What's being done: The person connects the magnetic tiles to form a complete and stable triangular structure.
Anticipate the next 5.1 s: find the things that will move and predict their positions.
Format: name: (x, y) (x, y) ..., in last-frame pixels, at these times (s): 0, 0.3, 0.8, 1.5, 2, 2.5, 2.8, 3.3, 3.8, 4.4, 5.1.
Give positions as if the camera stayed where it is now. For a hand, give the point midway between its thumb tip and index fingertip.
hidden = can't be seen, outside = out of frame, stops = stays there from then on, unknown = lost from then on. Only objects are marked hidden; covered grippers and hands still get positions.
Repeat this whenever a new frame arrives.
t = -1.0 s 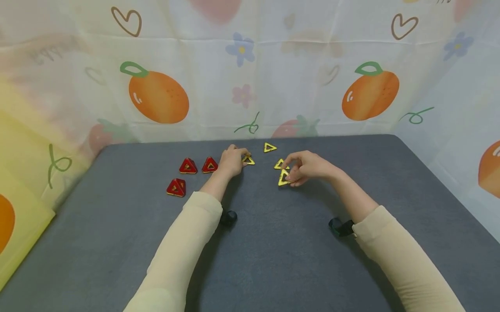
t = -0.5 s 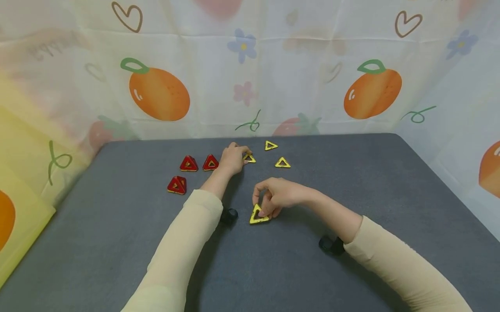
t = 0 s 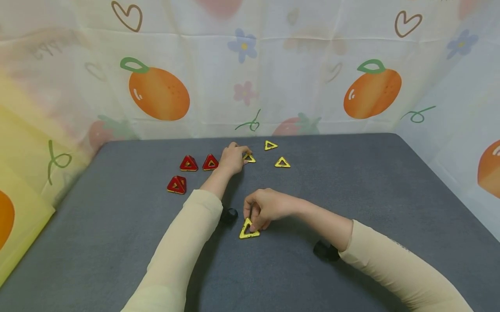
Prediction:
yellow and red triangular magnetic tile: (248, 159) (248, 159) (248, 159) (248, 158) (248, 158) (251, 161) (252, 162) (239, 185) (230, 212) (237, 223) (238, 226)
left hand: (246, 156) (246, 157) (246, 157) (245, 157) (243, 156) (249, 159) (251, 162) (237, 186) (228, 214) (235, 225) (237, 229)

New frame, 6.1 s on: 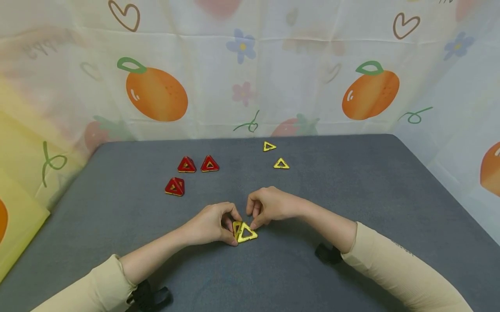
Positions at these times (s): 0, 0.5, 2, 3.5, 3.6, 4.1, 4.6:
yellow and red triangular magnetic tile: (281, 165) hidden (280, 164) (270, 176) (267, 181) (259, 203) (258, 216)
right hand: (246, 221) (258, 178) (275, 161) (267, 173) (265, 176) (257, 197) (255, 211)

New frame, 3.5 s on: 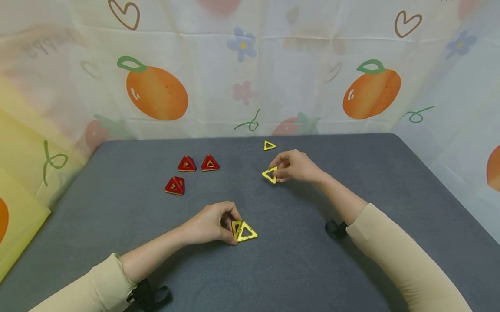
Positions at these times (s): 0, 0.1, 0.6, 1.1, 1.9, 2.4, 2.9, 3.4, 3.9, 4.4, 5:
yellow and red triangular magnetic tile: (270, 175) (267, 180) (259, 202) (258, 215) (254, 223) (252, 223) stops
right hand: (267, 172) (265, 176) (257, 196) (255, 210) (252, 220) (248, 225) (246, 226) (245, 227) (244, 227) (244, 228) (249, 219)

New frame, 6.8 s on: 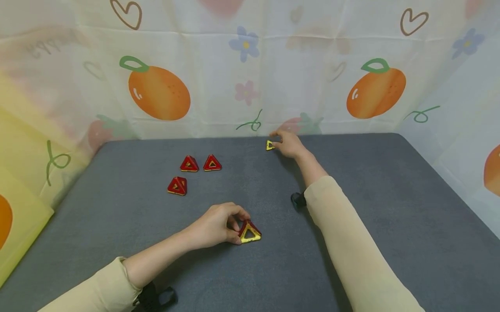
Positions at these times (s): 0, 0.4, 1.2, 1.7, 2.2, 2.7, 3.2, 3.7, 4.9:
yellow and red triangular magnetic tile: (271, 146) (271, 146) (271, 147) (275, 147) (269, 152) (262, 163) (259, 185) (256, 203) (249, 231)
right hand: (266, 140) (265, 141) (265, 144) (269, 143) (263, 152) (258, 164) (255, 183) (250, 198) (247, 226)

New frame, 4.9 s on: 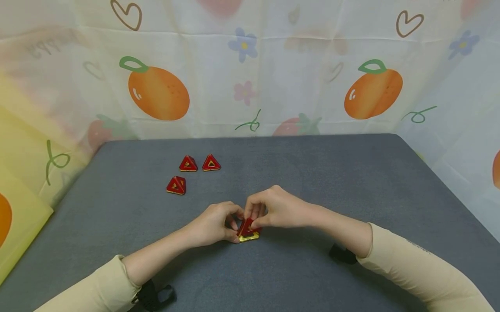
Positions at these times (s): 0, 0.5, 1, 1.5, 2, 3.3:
yellow and red triangular magnetic tile: (247, 228) (247, 232) (247, 232) (246, 233) (246, 232) (211, 176)
left hand: (239, 229) (238, 230) (238, 233) (239, 232) (237, 232) (204, 176)
right hand: (245, 224) (244, 226) (248, 231) (248, 231) (247, 231) (213, 177)

